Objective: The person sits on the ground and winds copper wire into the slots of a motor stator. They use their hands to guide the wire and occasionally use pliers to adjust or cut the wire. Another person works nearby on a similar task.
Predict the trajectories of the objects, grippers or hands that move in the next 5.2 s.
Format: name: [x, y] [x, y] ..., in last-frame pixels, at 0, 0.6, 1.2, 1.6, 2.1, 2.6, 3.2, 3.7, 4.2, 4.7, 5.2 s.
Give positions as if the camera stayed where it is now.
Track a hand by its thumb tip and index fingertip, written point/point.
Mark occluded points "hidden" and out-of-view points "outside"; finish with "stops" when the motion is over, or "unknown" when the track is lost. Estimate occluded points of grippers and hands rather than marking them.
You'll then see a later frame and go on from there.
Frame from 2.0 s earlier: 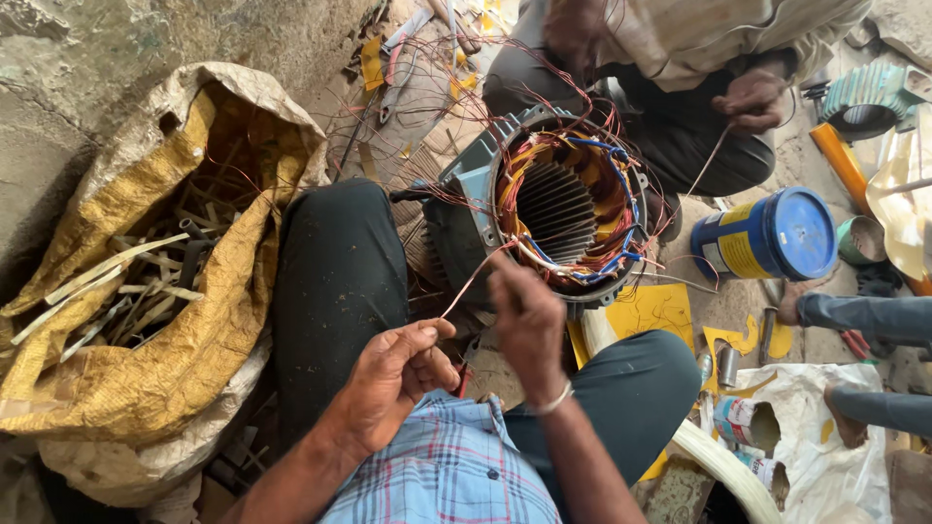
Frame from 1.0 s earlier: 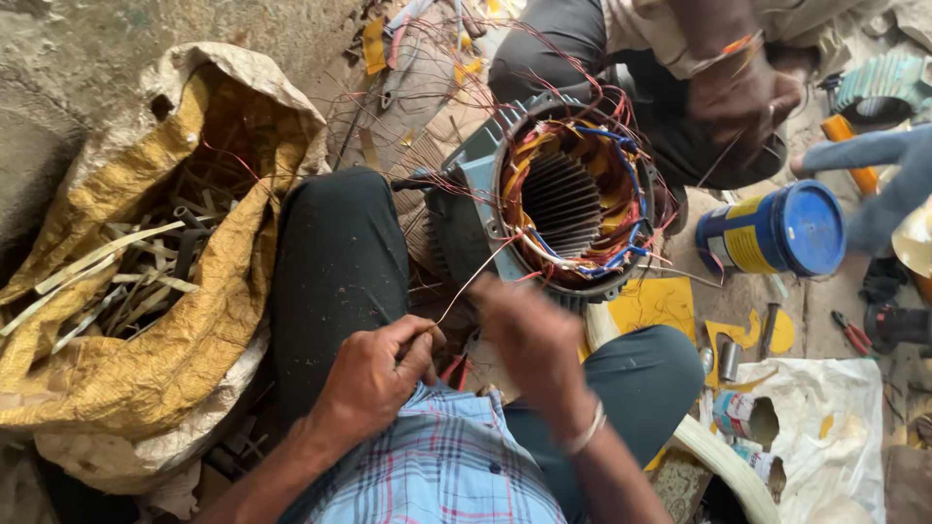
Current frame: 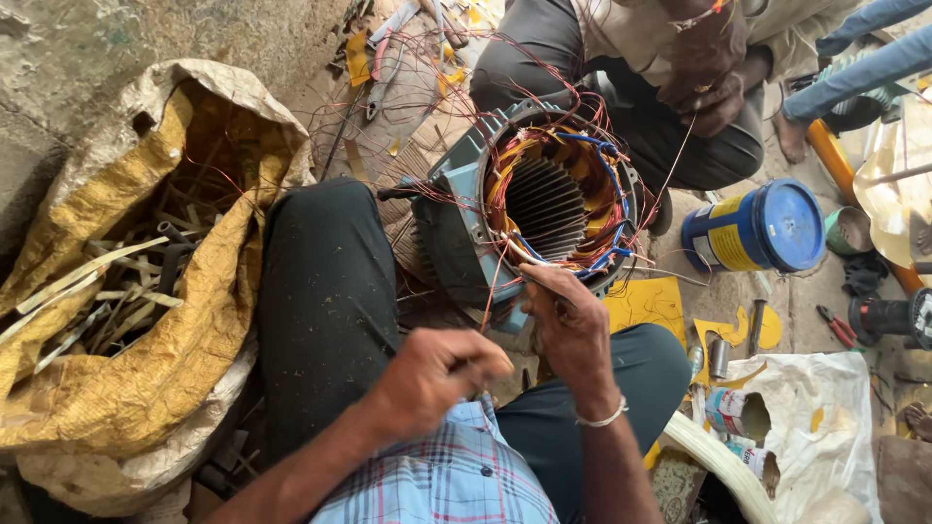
flat metal scraper blade: [556, 301] hidden hidden hidden hidden [520, 313] [549, 310] [511, 282] [517, 290] [524, 299] [531, 309]
long scraped copper lead wire: [492, 288] [483, 294] [463, 306] [461, 300] [455, 278] [471, 278] [463, 289] [488, 325] [472, 319] [463, 300] [459, 309]
left hand: [498, 369]/[499, 364] [473, 400]/[473, 392] [456, 379]/[451, 368] [449, 367]/[444, 351] [379, 314]/[390, 312] [411, 319]/[455, 342] [436, 374]/[432, 363] [455, 391]/[464, 380] [431, 392]/[445, 378] [408, 375]/[425, 366] [433, 359]/[427, 347]
right hand: [529, 294]/[524, 273] [508, 314]/[491, 295] [490, 301]/[479, 278] [492, 304]/[479, 281] [439, 334]/[426, 311] [502, 312]/[492, 289] [525, 302]/[519, 278] [509, 297]/[501, 269] [495, 296]/[487, 273] [464, 340]/[441, 316] [506, 310]/[494, 288]

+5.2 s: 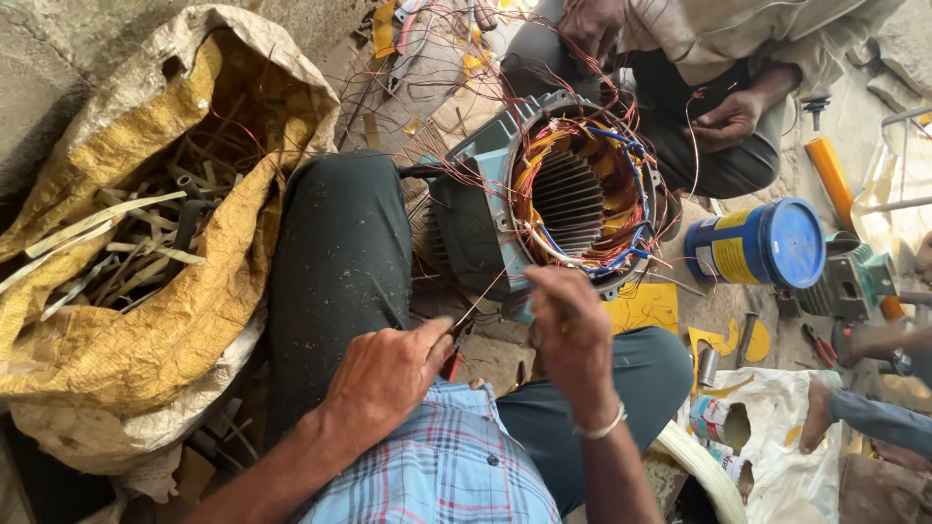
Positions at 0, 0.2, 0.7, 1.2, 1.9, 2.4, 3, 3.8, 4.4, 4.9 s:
flat metal scraper blade: [558, 303] [553, 270] [539, 273] [543, 271] [549, 268] [539, 275] [527, 284] hidden hidden [567, 297]
long scraped copper lead wire: [482, 295] [494, 285] [484, 286] [485, 273] [483, 268] [478, 266] [479, 261] [535, 279] [517, 288] [505, 288]
left hand: [452, 344]/[445, 331] [454, 347]/[447, 348] [445, 338]/[450, 344] [441, 336]/[445, 343] [431, 322]/[450, 337] [428, 343]/[426, 324] [413, 314]/[425, 296] [552, 399]/[530, 390] [514, 399]/[493, 383] [495, 387]/[475, 373]
right hand: [531, 301]/[522, 278] [541, 267]/[538, 244] [513, 275]/[513, 248] [497, 303]/[484, 284] [524, 270]/[522, 244] [480, 305]/[468, 281] [509, 294]/[501, 275] [575, 287]/[570, 264] [553, 318]/[539, 295] [543, 290]/[535, 268]

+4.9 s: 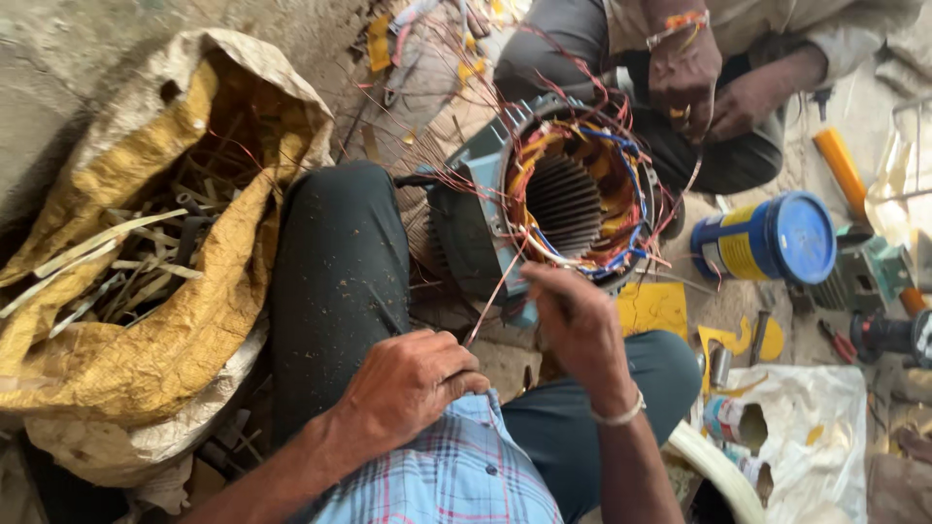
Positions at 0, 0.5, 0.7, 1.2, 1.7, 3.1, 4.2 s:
flat metal scraper blade: [558, 300] [533, 284] [530, 291] [521, 308] hidden hidden [491, 318]
long scraped copper lead wire: [495, 293] [485, 290] [487, 281] [469, 264] [535, 310] [478, 276] [486, 268]
left hand: [488, 392]/[468, 378] [467, 371]/[461, 362] [447, 327]/[457, 345] [400, 300]/[424, 315] [519, 399]/[536, 394] [417, 342]/[426, 335] [429, 342]/[447, 315]
right hand: [534, 294]/[525, 272] [516, 281]/[510, 258] [477, 342]/[462, 323] [498, 317]/[488, 288] [564, 282]/[559, 261] [507, 300]/[500, 277] [495, 331]/[478, 304]

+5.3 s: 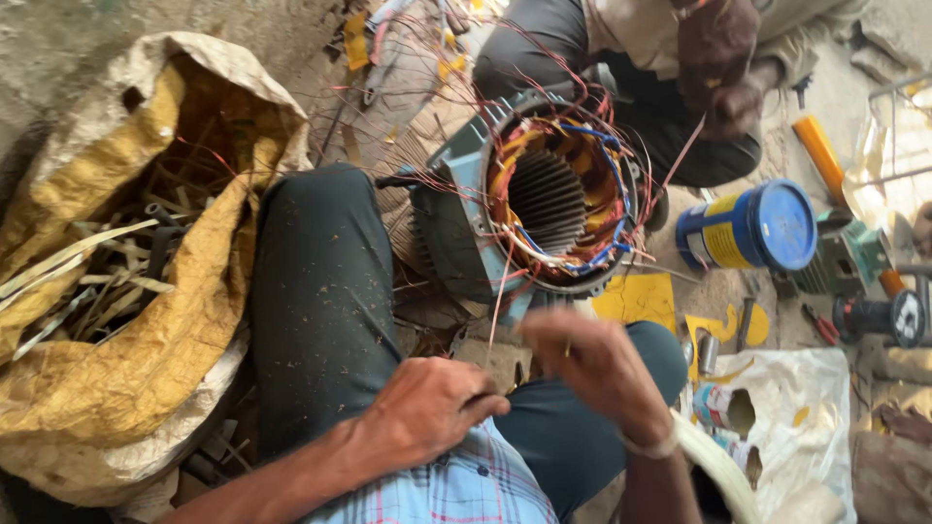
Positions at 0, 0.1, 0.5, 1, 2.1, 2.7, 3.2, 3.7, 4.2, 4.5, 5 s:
flat metal scraper blade: hidden hidden hidden [551, 274] [642, 324] [658, 325] [656, 324] [653, 326] [652, 324] [653, 324] [665, 323]
long scraped copper lead wire: [501, 291] [497, 300] [482, 286] [490, 281] [533, 285] hidden hidden [641, 200] [634, 199] [590, 238] [534, 288]
left hand: [508, 410]/[485, 405] [504, 406]/[493, 402] [440, 347]/[453, 366] [402, 322]/[419, 337] [442, 409]/[465, 379] [563, 255]/[579, 236] [585, 220]/[578, 217] [674, 158]/[655, 151] [679, 163]/[681, 158] [693, 212]/[690, 162] [564, 265]/[576, 246]
right hand: [535, 345]/[523, 329] [534, 292]/[527, 274] [510, 304]/[498, 283] [530, 273]/[540, 247] [627, 316]/[622, 298] [645, 321]/[642, 301] [646, 321]/[640, 301] [644, 324]/[639, 306] [644, 321]/[639, 303] [646, 321]/[638, 305] [654, 317]/[648, 301]

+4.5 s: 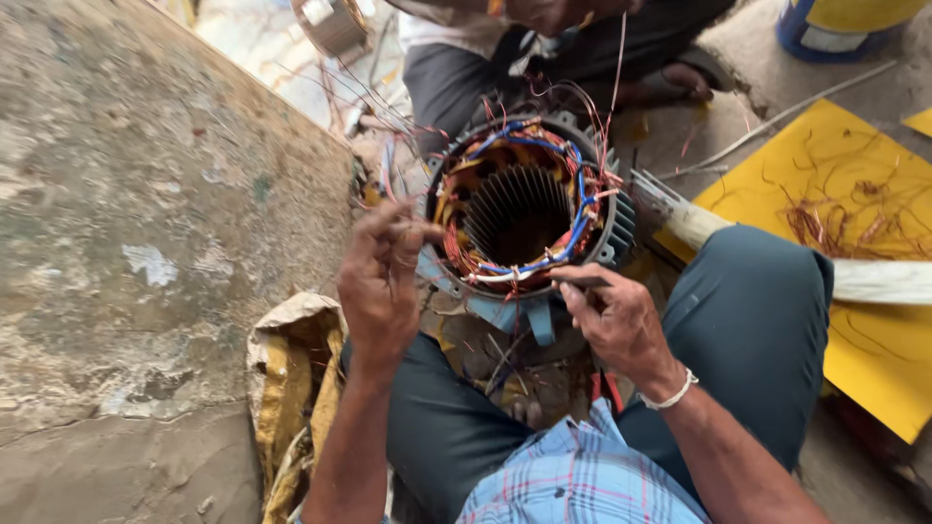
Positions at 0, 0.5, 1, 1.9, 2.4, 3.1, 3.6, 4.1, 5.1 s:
flat metal scraper blade: [581, 281] [598, 269] [876, 266] [833, 291] [564, 294] [553, 281] [554, 282] [557, 286] [560, 291]
long scraped copper lead wire: [457, 268] [495, 312] [526, 348] [515, 332] stops
thin dark copper wire strands: hidden hidden hidden [398, 276] [398, 276] [398, 276] [400, 274] [388, 311] [423, 288]
left hand: [415, 237]/[399, 202] [476, 293]/[478, 269] [490, 310]/[500, 286] [501, 309]/[507, 282] [480, 296]/[486, 271] [370, 276]/[359, 270] [384, 255]/[385, 252] [395, 293]/[407, 289] [397, 295]/[419, 313]
right hand: [565, 287]/[554, 276] [576, 275]/[565, 263] [840, 252]/[840, 243] [801, 280]/[775, 280] [551, 293]/[542, 278] [538, 285]/[533, 269] [539, 285]/[535, 270] [543, 290]/[538, 275] [546, 295]/[543, 280]

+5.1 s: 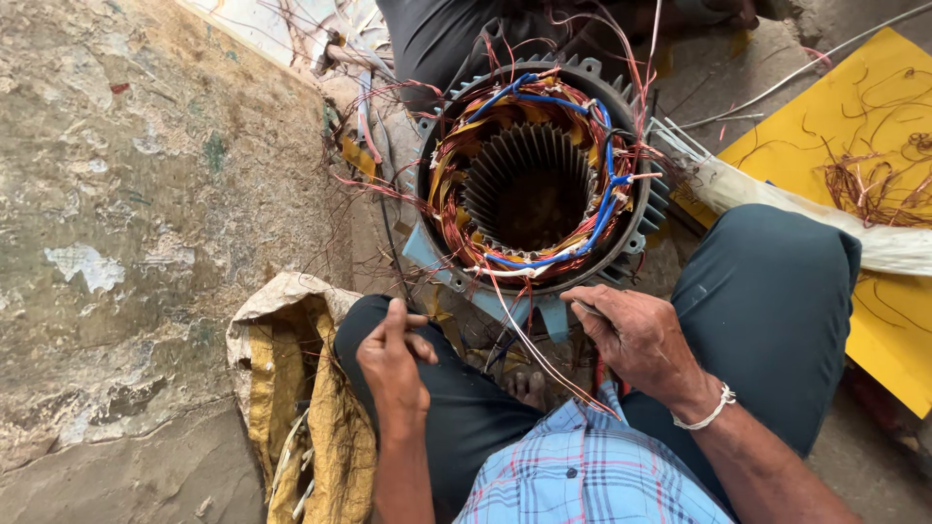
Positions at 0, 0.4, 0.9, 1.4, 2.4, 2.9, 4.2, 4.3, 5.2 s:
flat metal scraper blade: [591, 310] [593, 308] [598, 309] [598, 308] [601, 306] [602, 307] [614, 319] stops
thin dark copper wire strands: [422, 279] [432, 265] [439, 259] hidden hidden hidden hidden hidden hidden
left hand: [395, 303]/[422, 320] [431, 262]/[422, 244] [451, 263]/[433, 261] [418, 284]/[413, 275] [481, 228]/[463, 223] [483, 233]/[472, 228] [497, 217]/[486, 216] [489, 208]/[481, 201] [494, 217]/[489, 203]
right hand: [574, 314]/[571, 296] [577, 313]/[572, 296] [578, 309]/[575, 291] [581, 310]/[576, 293] [582, 308]/[577, 288] [585, 308]/[578, 289] [592, 319]/[586, 299] stops

